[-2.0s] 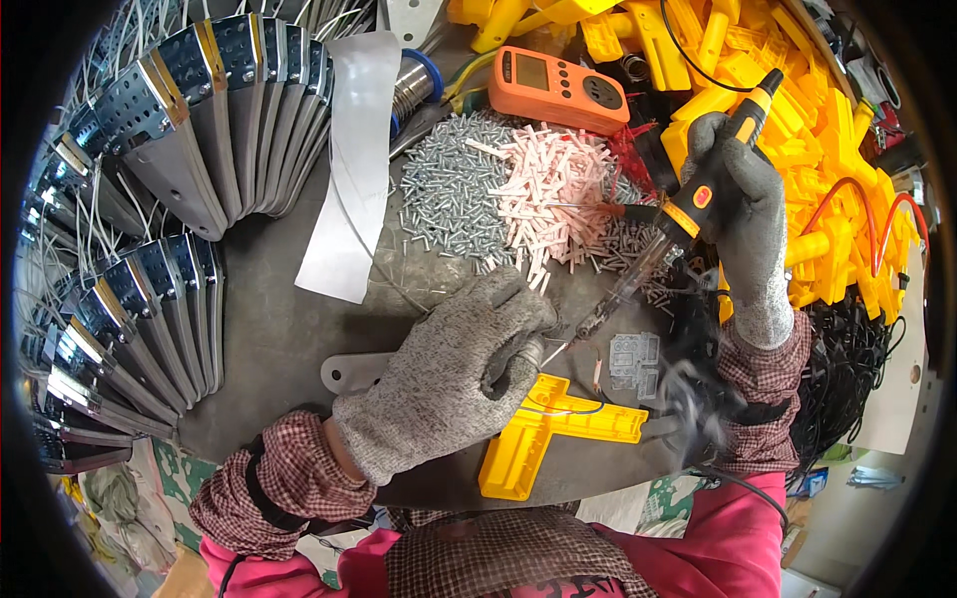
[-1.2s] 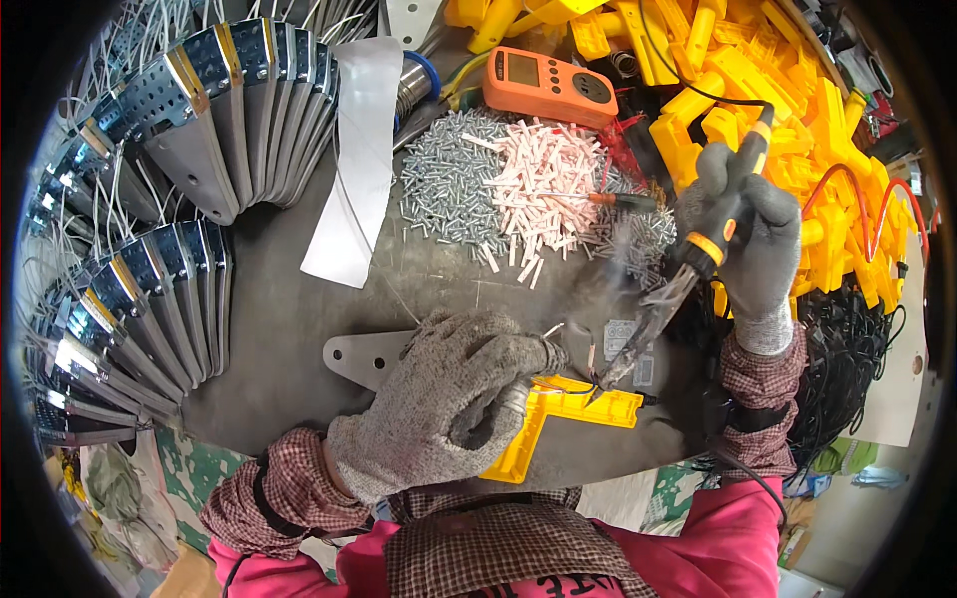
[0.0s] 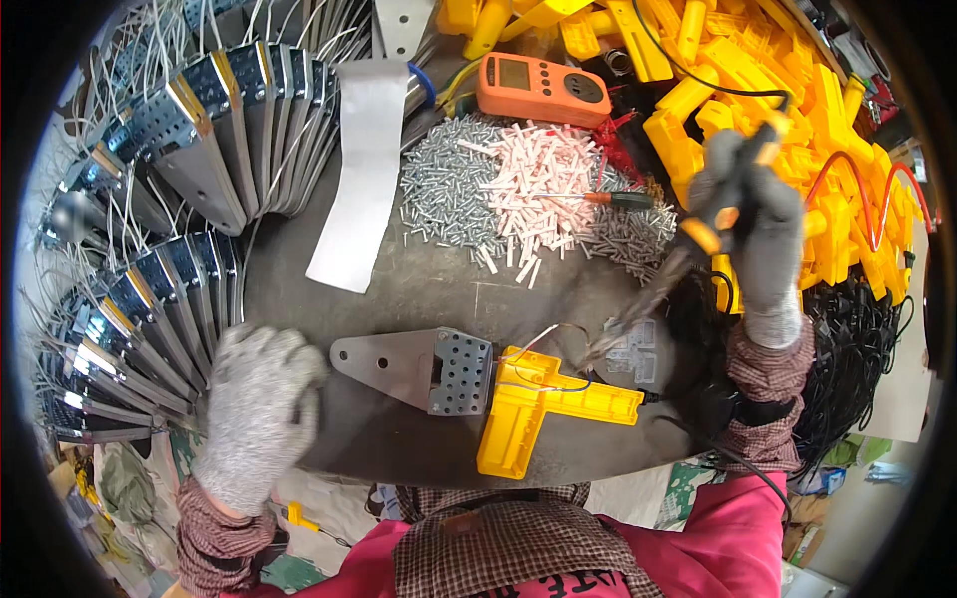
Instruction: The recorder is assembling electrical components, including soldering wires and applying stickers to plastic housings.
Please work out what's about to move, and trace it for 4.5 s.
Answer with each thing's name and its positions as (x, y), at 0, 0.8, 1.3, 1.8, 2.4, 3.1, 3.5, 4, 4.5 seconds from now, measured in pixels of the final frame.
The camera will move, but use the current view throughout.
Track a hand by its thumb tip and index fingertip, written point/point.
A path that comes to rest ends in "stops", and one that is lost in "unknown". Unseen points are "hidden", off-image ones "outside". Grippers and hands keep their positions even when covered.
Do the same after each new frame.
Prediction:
black and orange soldering iron: (706, 232) (662, 129) (647, 95) (640, 88) stops
yellow housing with metal heating plate: (517, 389) (517, 389) (517, 389) (517, 389) (514, 402) (511, 402) (455, 360) (493, 358) (498, 356)
green and orange screwdriver: (606, 197) (606, 197) (606, 197) (606, 197) (606, 197) (606, 197) (588, 201) (682, 360) (633, 410)
black power cord with plug: (665, 398) (656, 397) (671, 392) (701, 314) (690, 311) (687, 308) (640, 398) hidden hidden
strand of solder wire: (248, 262) (306, 329) stops
left hand: (298, 393)/(313, 383) (593, 373)/(602, 351) (624, 358)/(633, 336) (559, 400)/(584, 369) (491, 401)/(525, 372) (503, 399)/(532, 373) (469, 436)/(479, 396) (508, 444)/(505, 401) (512, 453)/(511, 398)
right hand: (768, 156)/(731, 167) (650, 123)/(648, 103) (642, 119)/(649, 85) (617, 397)/(607, 366) (583, 373)/(573, 382) (558, 328)/(560, 318) (614, 220)/(617, 195) (686, 356)/(683, 337) (573, 407)/(593, 394)

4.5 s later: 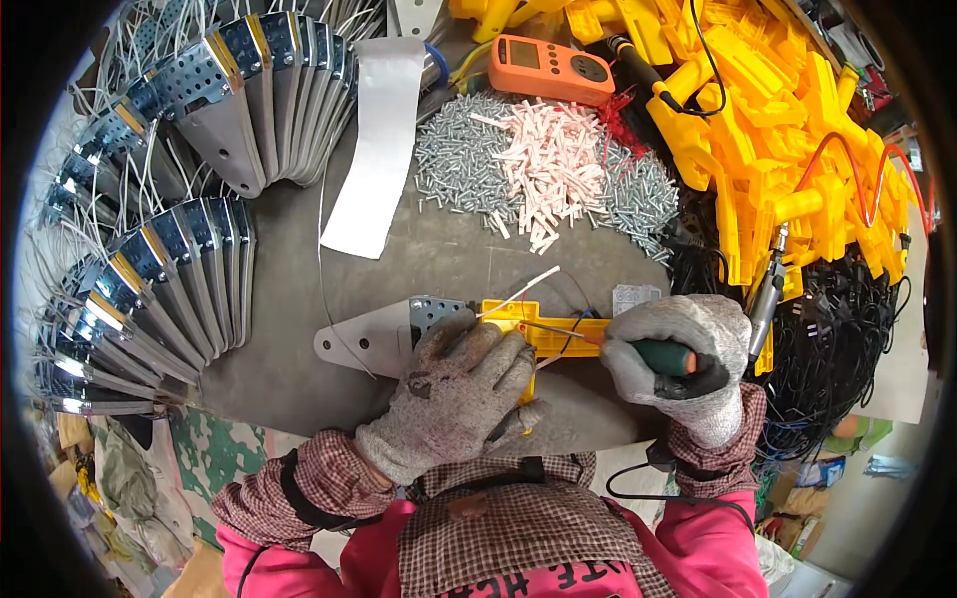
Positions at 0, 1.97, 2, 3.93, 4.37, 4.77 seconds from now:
yellow housing with metal heating plate: (508, 321) (534, 313) (529, 311) (506, 318) stops
yellow plastic housing cover: hidden hidden hidden hidden (846, 236) (745, 322)
green and orange screwdriver: (646, 353) (602, 167) stops
black power cord with plug: hidden (666, 351) (663, 330) (720, 334) stops
left hand: (523, 417)/(522, 359) (507, 358)/(524, 330) (502, 361)/(521, 335) (526, 434)/(517, 372) (529, 431)/(512, 371) (522, 428)/(512, 367)
right hand: (587, 354)/(606, 338) (646, 343)/(645, 311) (650, 341)/(647, 305) (756, 235)/(771, 225) (830, 261)/(843, 250) (675, 300)/(683, 268)

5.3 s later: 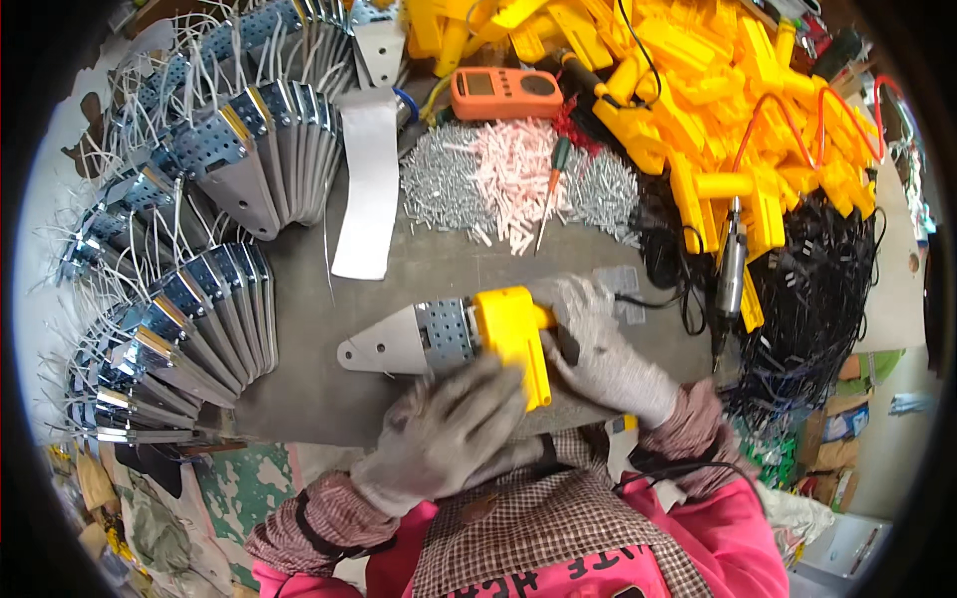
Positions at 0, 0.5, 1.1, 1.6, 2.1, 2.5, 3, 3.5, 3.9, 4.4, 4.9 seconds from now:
yellow housing with metal heating plate: (481, 329) (492, 327) (477, 328) (477, 328) (471, 323) (472, 323) (477, 327) (477, 327) (439, 323) (469, 323) (470, 323)
yellow plastic housing cover: (513, 329) (511, 327) (508, 327) (508, 327) (503, 320) (502, 321) (505, 327) (505, 327) (508, 391) (505, 322) (506, 322)
left hand: (504, 441)/(510, 393) (520, 320)/(494, 246) (416, 186)/(409, 179) (396, 274)/(409, 246) (481, 443)/(501, 413) (462, 490)/(459, 473) (426, 184)/(420, 168) (516, 247)/(520, 231) (562, 315)/(581, 285) (523, 257)/(522, 242) (433, 215)/(460, 192)
right hand: (545, 335)/(536, 290) (530, 267)/(530, 244) (446, 178)/(451, 166) (524, 295)/(513, 280) (555, 416)/(542, 403) (560, 403)/(537, 382) (448, 165)/(445, 151) (597, 279)/(601, 252) (584, 330)/(588, 313) stops

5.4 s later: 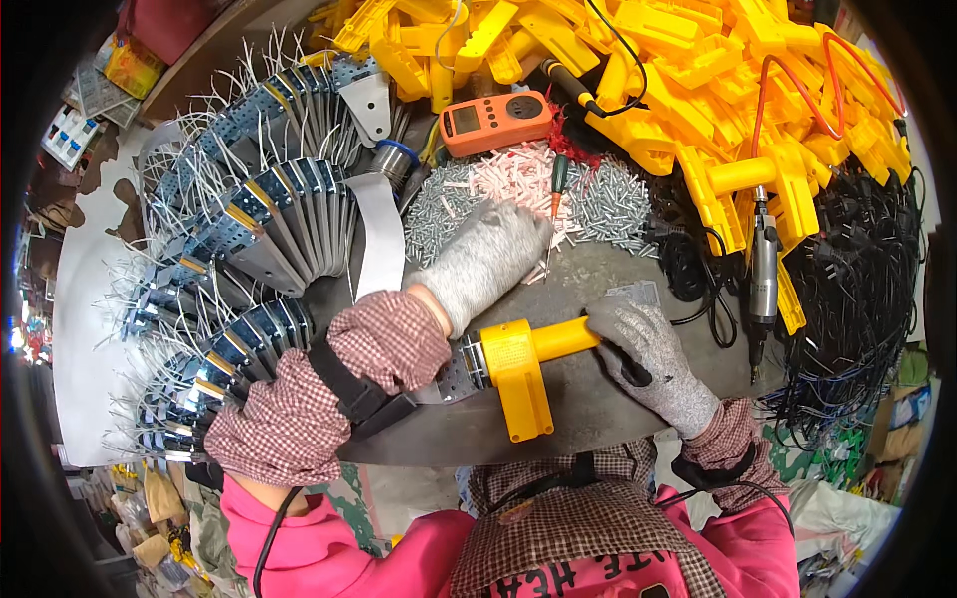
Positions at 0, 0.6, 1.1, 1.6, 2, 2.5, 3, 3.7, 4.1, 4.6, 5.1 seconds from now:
yellow housing with metal heating plate: (484, 354) (499, 354) (545, 425) (546, 419) (546, 419) (546, 419) (468, 349) (474, 337) (478, 340) (480, 343) (495, 341)
yellow plastic housing cover: (513, 356) (526, 357) (613, 353) (569, 426) (569, 426) (569, 426) (518, 423) (580, 323) (588, 323) (531, 418) (543, 419)
silver pneumatic screwdriver: (764, 272) (764, 272) (761, 270) (757, 267) (824, 269) (847, 304) (750, 319) (744, 290) (760, 293) (728, 524) (763, 498)
yellow T-shaped housing shell: (766, 173) (766, 173) (766, 173) (783, 174) outside hidden hidden hidden hidden hidden hidden
left hand: (518, 248)/(523, 235) (498, 348)/(517, 314) (596, 353)/(605, 292) (740, 183)/(745, 156) (647, 14)/outside (636, 222)/(642, 185) (606, 350)/(606, 305) (603, 355)/(600, 302) (604, 353)/(593, 314) (603, 344)/(597, 312) (612, 341)/(599, 318)
right hand: (603, 348)/(595, 325) (649, 340)/(652, 308) (748, 316)/(788, 276) (742, 305)/(776, 275) (801, 316)/(827, 274) (865, 368)/(844, 218) (751, 363)/(680, 258) (764, 373)/(727, 247) (748, 345)/(705, 264) (570, 530)/(567, 487) (536, 411)/(573, 418)

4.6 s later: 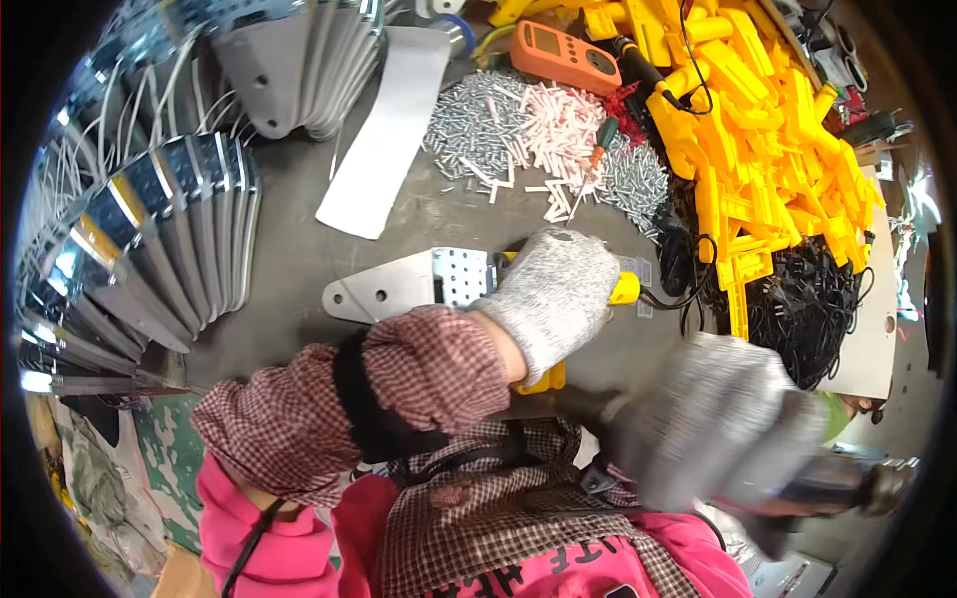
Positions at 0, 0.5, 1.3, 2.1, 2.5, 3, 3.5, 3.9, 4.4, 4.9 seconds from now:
yellow housing with metal heating plate: (496, 272) (508, 275) (520, 297) (523, 354) (506, 350) (519, 362) (505, 363) (502, 367) (498, 350) (481, 363)
yellow plastic housing cover: (550, 374) (554, 376) (544, 306) (552, 351) (524, 379) (502, 323) (477, 373) (475, 390) (471, 372) (453, 381)
silver pneumatic screwdriver: (778, 471) (763, 470) (735, 272) (734, 269) (791, 270) (732, 305) stops
black power cord with plug: (688, 292) (688, 292) (688, 292) (688, 292) (622, 279) (389, 249) (342, 259) (314, 266) stops
left hand: (602, 309)/(600, 276) (613, 307)/(601, 282) (543, 312)/(543, 252) (539, 366)/(545, 312) (607, 335)/(589, 296) (537, 339)/(533, 344) (579, 198)/(594, 175) (579, 312)/(595, 298) (573, 322)/(569, 312) (559, 338)/(551, 325)
right hand: (731, 478)/(689, 442) (574, 364)/(600, 378) (716, 272)/(669, 226) (710, 255)/(725, 246) (789, 245)/(806, 244) (654, 261)/(657, 245) (641, 227)/(643, 220) (630, 230)/(637, 197) (660, 244)/(666, 224) (578, 390)/(576, 373)

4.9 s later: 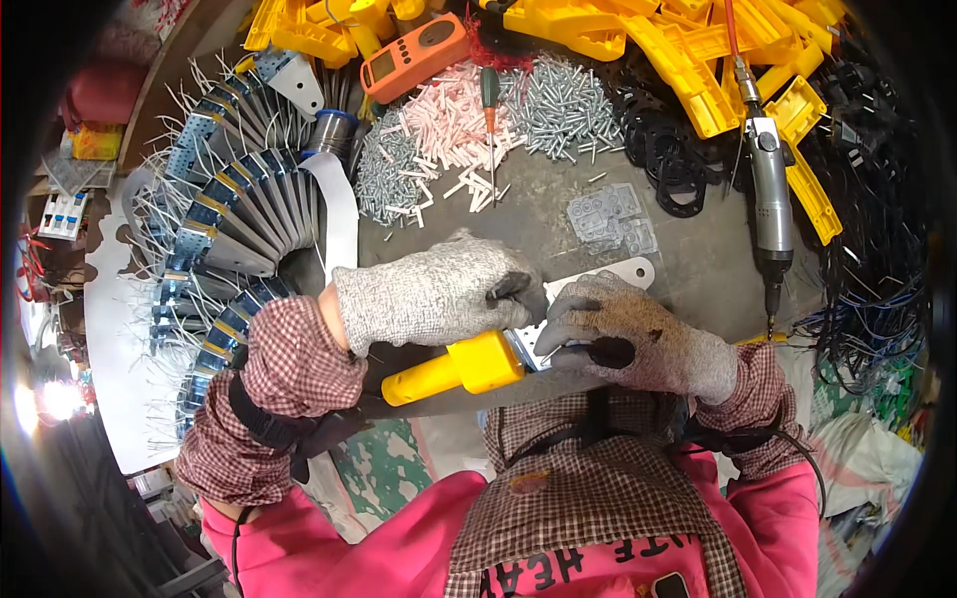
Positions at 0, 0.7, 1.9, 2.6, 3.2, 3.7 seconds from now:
yellow housing with metal heating plate: (508, 351) (514, 347) (507, 314) (510, 327) (512, 312) (523, 320)
yellow plastic housing cover: (484, 374) (504, 365) (497, 339) (504, 346) hidden hidden
silver pneumatic screwdriver: (769, 194) (769, 194) (639, 220) (622, 224) (616, 197) (596, 199)
left hand: (516, 322)/(522, 306) (531, 383)/(516, 313) (509, 331)/(486, 288) (518, 334)/(489, 285) (492, 305)/(487, 279) (490, 315)/(481, 281)
right hand: (566, 367)/(547, 351) (542, 384)/(530, 359) (663, 183)/(648, 156) (656, 193)/(643, 171) (641, 171)/(629, 136) (657, 181)/(629, 136)

